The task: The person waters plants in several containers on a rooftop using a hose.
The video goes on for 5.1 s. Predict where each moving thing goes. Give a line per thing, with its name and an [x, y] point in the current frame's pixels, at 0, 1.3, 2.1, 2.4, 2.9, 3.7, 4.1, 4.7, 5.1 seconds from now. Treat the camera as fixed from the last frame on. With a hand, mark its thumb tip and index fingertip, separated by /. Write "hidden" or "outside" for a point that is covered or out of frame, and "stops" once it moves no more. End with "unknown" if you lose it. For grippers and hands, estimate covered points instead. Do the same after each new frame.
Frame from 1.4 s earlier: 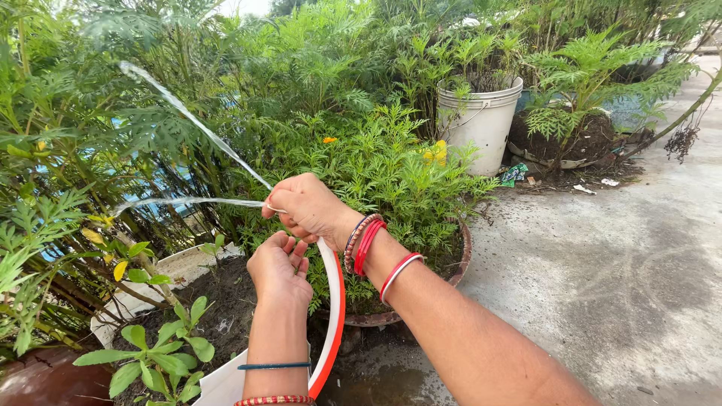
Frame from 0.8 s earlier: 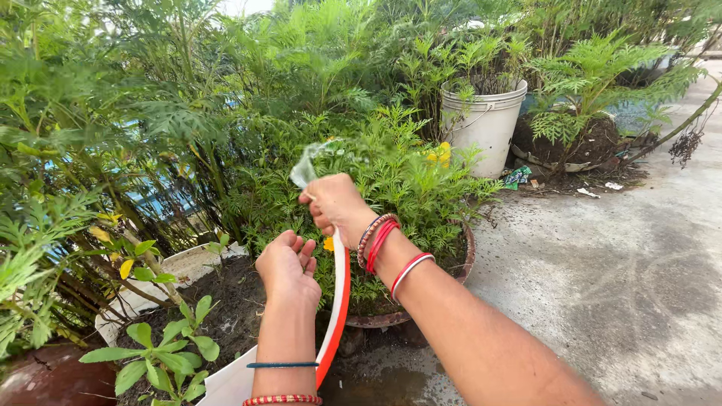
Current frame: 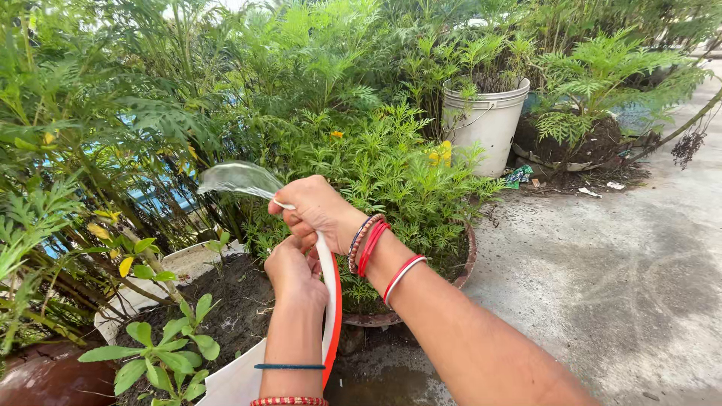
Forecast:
orange and white garden hose: [335, 302] [342, 294] [364, 295] [355, 294] [358, 303] [352, 300] [345, 288] [354, 309] [353, 300]
left hand: [298, 232]/[304, 228] [294, 224]/[318, 230] [295, 227]/[315, 232] [294, 229]/[315, 234] [290, 229]/[309, 234] [269, 207]/[279, 212] [266, 207]/[273, 205] [258, 217]/[270, 219] [244, 240]/[252, 237]
right hand: [280, 201]/[279, 213] [312, 192]/[306, 202] [346, 190]/[341, 199] [340, 186]/[335, 194] [332, 198]/[327, 208] [338, 194]/[335, 202] [346, 180]/[345, 187] [328, 200]/[325, 208] [329, 206]/[322, 214]

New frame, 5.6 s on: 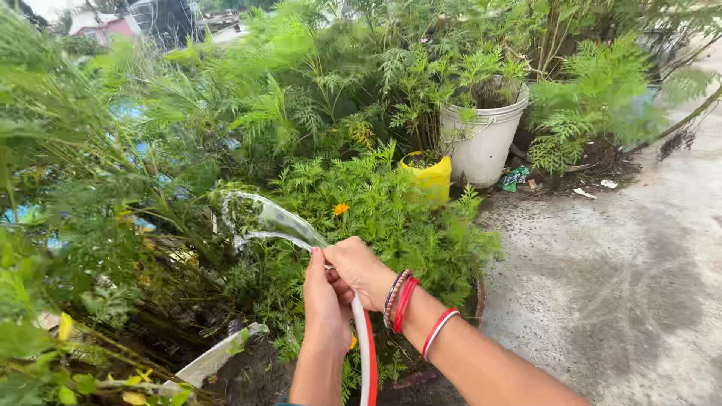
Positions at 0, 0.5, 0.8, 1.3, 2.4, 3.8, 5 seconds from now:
orange and white garden hose: [365, 336] [403, 239] [411, 205] [422, 186] [439, 122] [464, 93] [457, 92]
left hand: [313, 250]/[331, 262] [350, 168]/[369, 171] [362, 120]/[382, 122] [377, 104]/[393, 103] [389, 73]/[399, 69] [415, 65]/[424, 63] [399, 63]/[414, 64]
right hand: [321, 257]/[329, 269] [359, 169]/[360, 179] [369, 128]/[370, 135] [383, 113]/[382, 121] [391, 83]/[394, 88] [417, 67]/[423, 71] [408, 59]/[413, 62]

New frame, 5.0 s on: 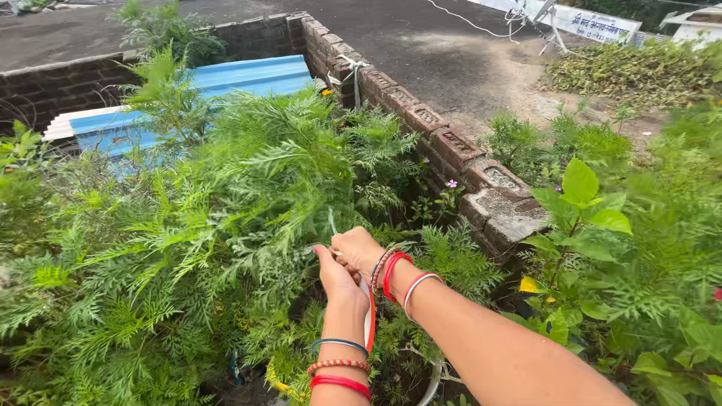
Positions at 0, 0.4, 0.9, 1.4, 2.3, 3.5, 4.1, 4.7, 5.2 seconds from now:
orange and white garden hose: [370, 323] [354, 307] [355, 366] [306, 362] [284, 403] [291, 373] [243, 396] outside outside
left hand: [315, 248]/[340, 249] [313, 237]/[329, 238] [264, 272]/[278, 271] [228, 285]/[242, 280] [191, 320]/[211, 310] [179, 342]/[193, 338] [126, 377]/[144, 368] [158, 390]/[171, 384] [122, 386]/[133, 375]
right hand: [334, 241]/[335, 251] [364, 229]/[356, 237] [306, 278]/[307, 288] [317, 249]/[308, 258] [254, 301]/[251, 312] [263, 296]/[261, 304] [233, 301]/[228, 309] [211, 332]/[208, 341] [141, 327]/[136, 336]

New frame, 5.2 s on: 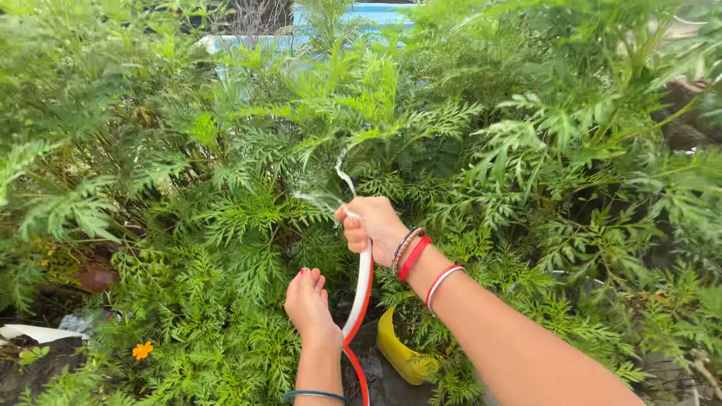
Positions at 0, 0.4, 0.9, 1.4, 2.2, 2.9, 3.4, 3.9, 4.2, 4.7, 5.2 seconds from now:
orange and white garden hose: [358, 310] [347, 309] [400, 327] [396, 322] [414, 357] [424, 386] [433, 387] [430, 376] [423, 365] [425, 372] [413, 344]
left hand: [304, 272]/[307, 267] [299, 253]/[317, 248] [404, 280]/[425, 293] [377, 354]/[364, 356] [428, 341]/[413, 315] [441, 352]/[436, 345] [443, 356]/[434, 338] [438, 333]/[450, 339] [428, 323]/[438, 327] [388, 320]/[393, 312] [387, 314]/[391, 308]
right hand: [352, 207]/[347, 216] [352, 205]/[346, 209] [394, 215]/[389, 218] [421, 201]/[414, 205] [377, 229]/[378, 236] [397, 286]/[390, 289] [417, 302]/[408, 305] [424, 292]/[416, 292] [428, 289]/[421, 288] [399, 308]/[396, 314] [447, 256]/[441, 257]

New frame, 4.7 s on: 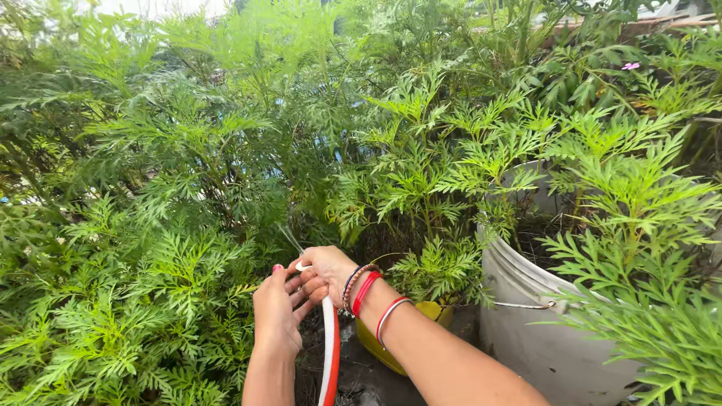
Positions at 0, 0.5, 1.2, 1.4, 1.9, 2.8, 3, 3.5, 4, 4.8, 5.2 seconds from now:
orange and white garden hose: [332, 344] [328, 319] [319, 318] [330, 306] [338, 279] [310, 313] [348, 314] [311, 317] [323, 308] [320, 335] [320, 323]
left hand: [276, 267]/[293, 269] [281, 265]/[295, 268] [292, 257]/[309, 267] [305, 246]/[322, 252] [334, 230]/[340, 241] [266, 213]/[270, 220] [333, 198]/[337, 203] [237, 222]/[238, 224] [296, 196]/[295, 205] [327, 227]/[327, 239] [269, 234]/[272, 235]
right hand: [299, 261]/[294, 269] [365, 211]/[359, 212] [300, 257]/[301, 264] [312, 248]/[305, 248] [339, 227]/[335, 238] [286, 224]/[274, 238] [346, 210]/[325, 218] [262, 232]/[253, 222] [315, 209]/[309, 192] [333, 242]/[335, 224] [293, 244]/[284, 233]

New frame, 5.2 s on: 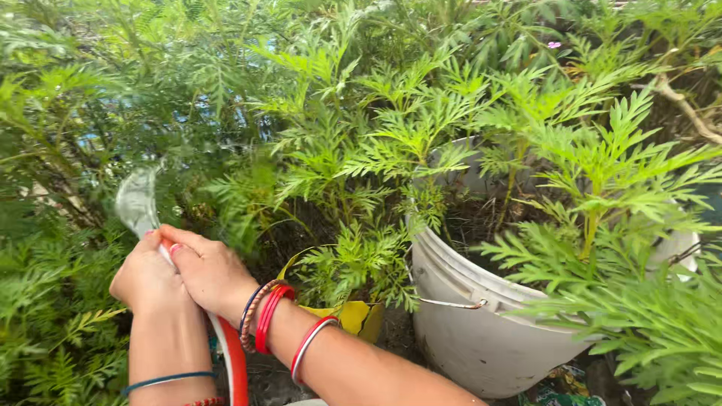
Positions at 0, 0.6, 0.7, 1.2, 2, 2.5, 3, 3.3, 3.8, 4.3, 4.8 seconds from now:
orange and white garden hose: [228, 341] [219, 255] [228, 253] [211, 351] [218, 359] [200, 373] [223, 361] [200, 376] [280, 262] [217, 367] [208, 387]
left hand: [153, 227]/[158, 229] [224, 233]/[225, 249] [235, 236]/[231, 256] [154, 239]/[156, 242] [144, 249]/[150, 253] [170, 246]/[178, 250] [132, 266]/[141, 267] [172, 247]/[179, 251] [285, 248]/[283, 261] [150, 253]/[155, 255] [180, 233]/[184, 236]
right hand: [178, 246]/[167, 229] [220, 249]/[227, 228] [226, 253]/[237, 234] [159, 261]/[157, 241] [161, 270]/[151, 257] [168, 279]/[173, 246] [153, 286]/[135, 271] [175, 281]/[177, 250] [270, 259]/[285, 249] [151, 278]/[149, 253] [165, 280]/[175, 243]

